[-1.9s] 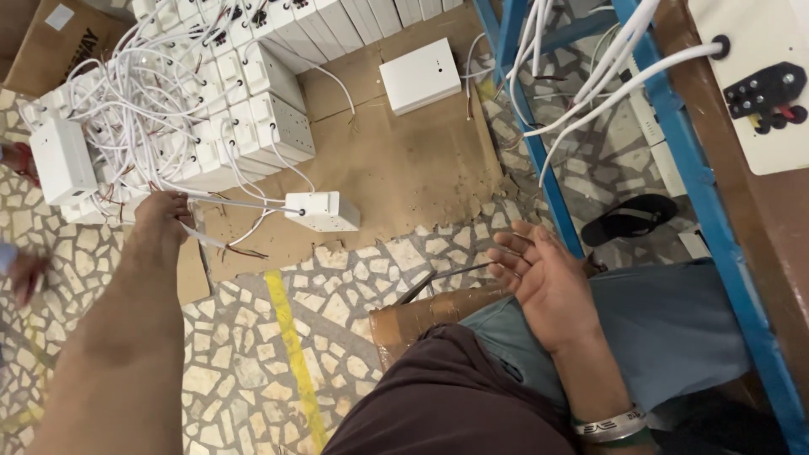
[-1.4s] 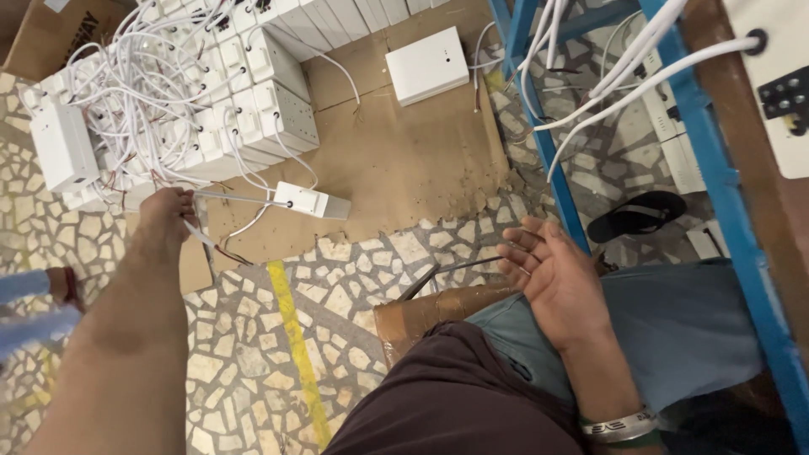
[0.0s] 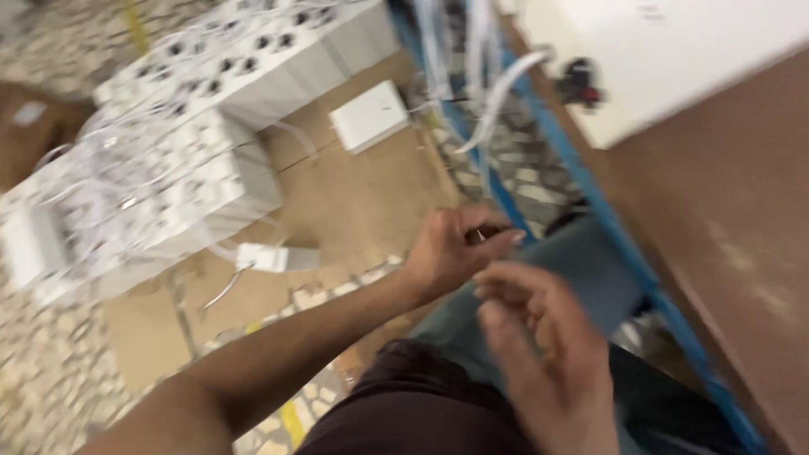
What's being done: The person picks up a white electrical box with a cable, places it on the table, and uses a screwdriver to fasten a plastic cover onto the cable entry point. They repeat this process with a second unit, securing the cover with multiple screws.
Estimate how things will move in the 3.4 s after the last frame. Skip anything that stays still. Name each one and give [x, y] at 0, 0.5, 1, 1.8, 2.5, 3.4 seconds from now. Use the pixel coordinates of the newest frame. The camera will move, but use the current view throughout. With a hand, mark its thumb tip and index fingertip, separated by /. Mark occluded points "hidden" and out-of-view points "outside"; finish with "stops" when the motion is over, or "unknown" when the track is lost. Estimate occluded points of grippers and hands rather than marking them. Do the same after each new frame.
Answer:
white electrical box with cable and black terminal: [651, 57] [651, 57] [651, 57] [656, 29] outside outside
left hand: [511, 243]/[510, 217] [735, 454]/[736, 442] [564, 73]/[544, 44] [537, 149]/[538, 167] [752, 376]/[759, 380] [655, 423]/[676, 404]

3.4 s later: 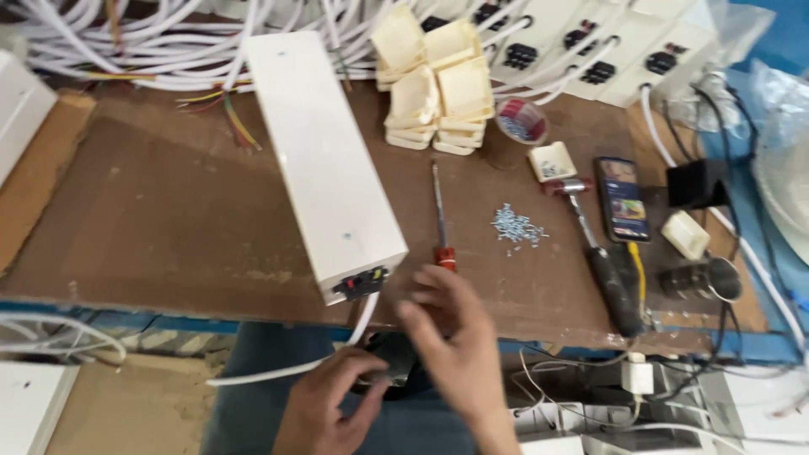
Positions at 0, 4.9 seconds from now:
left hand: [378, 383]/[372, 360] [397, 371]/[398, 343]
right hand: [408, 309]/[426, 271] [375, 376]/[412, 309]

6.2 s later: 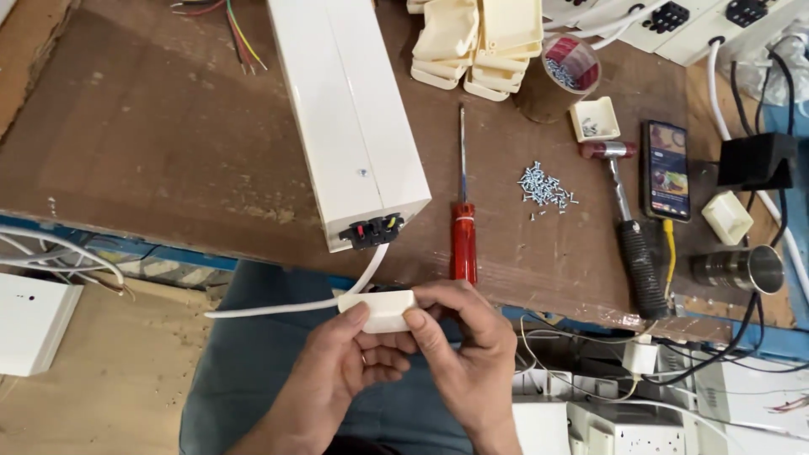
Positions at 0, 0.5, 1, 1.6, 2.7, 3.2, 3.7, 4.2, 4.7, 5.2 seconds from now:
cream plastic cover: [377, 311] [416, 339] [434, 352] [412, 383] [285, 342] [276, 325] [283, 324] [284, 316] [281, 321] [235, 303]
red-handled screwdriver: [464, 209] [464, 209] [490, 332] [532, 334] hidden hidden [412, 372] [408, 366] [405, 370] [396, 362]
small silver screw: hidden hidden hidden [547, 219] [314, 284] [303, 279] [326, 276] [321, 272] [320, 264] [315, 256]
left hand: [355, 307]/[402, 318] [402, 356]/[428, 318] [416, 373]/[440, 315] [424, 336]/[435, 330] [299, 291]/[319, 275] [287, 277]/[303, 267] [287, 274]/[304, 266] [288, 269]/[305, 261] [281, 269]/[304, 264] [213, 259]/[264, 266]
right hand: [411, 312]/[421, 295] [456, 233]/[488, 222] [503, 361]/[484, 337] [540, 363]/[526, 346] unknown

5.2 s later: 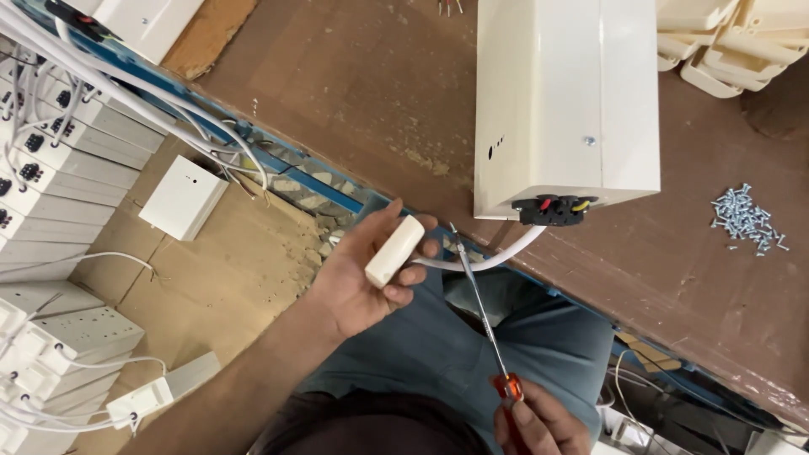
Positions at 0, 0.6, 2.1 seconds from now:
cream plastic cover: [394, 252] [378, 216] [522, 263]
left hand: [389, 205]/[428, 226] [375, 257]/[387, 160] [515, 269]/[518, 254]

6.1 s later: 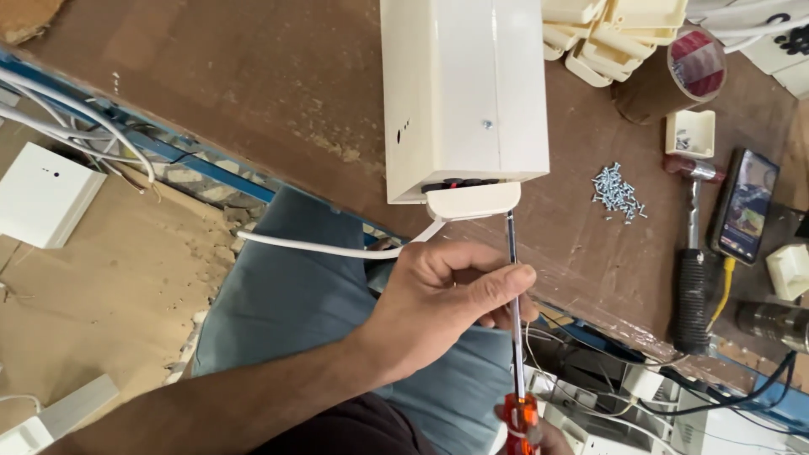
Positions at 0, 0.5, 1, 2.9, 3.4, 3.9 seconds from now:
red-handled screwdriver: [518, 367] [530, 370] [552, 377] hidden hidden [459, 395]
small silver screw: hidden hidden [581, 258] [462, 274] [466, 288] [437, 266]
left hand: [518, 274]/[527, 295] [516, 274]/[528, 291] [503, 301]/[519, 291] [454, 267]/[471, 273] [455, 278]/[459, 269] [411, 260]/[424, 249]

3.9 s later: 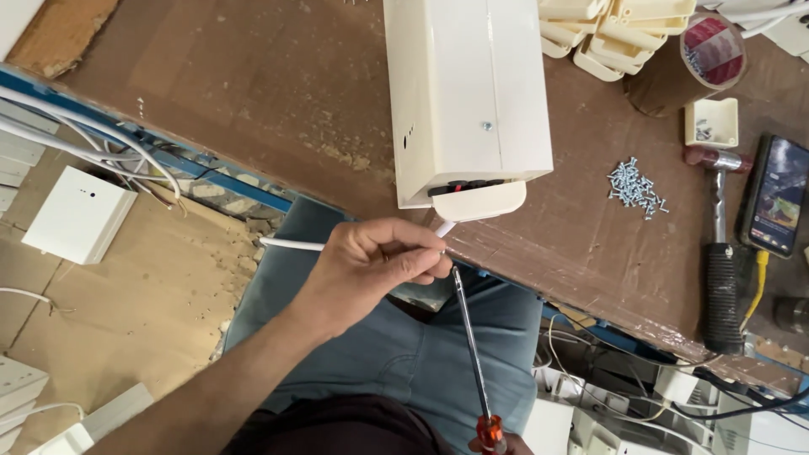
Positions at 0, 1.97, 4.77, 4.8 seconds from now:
small silver screw: [454, 265] [444, 242] hidden hidden
left hand: [427, 254]/[440, 243] [430, 256]/[444, 234] [457, 238]/[480, 253] [458, 237]/[484, 253]

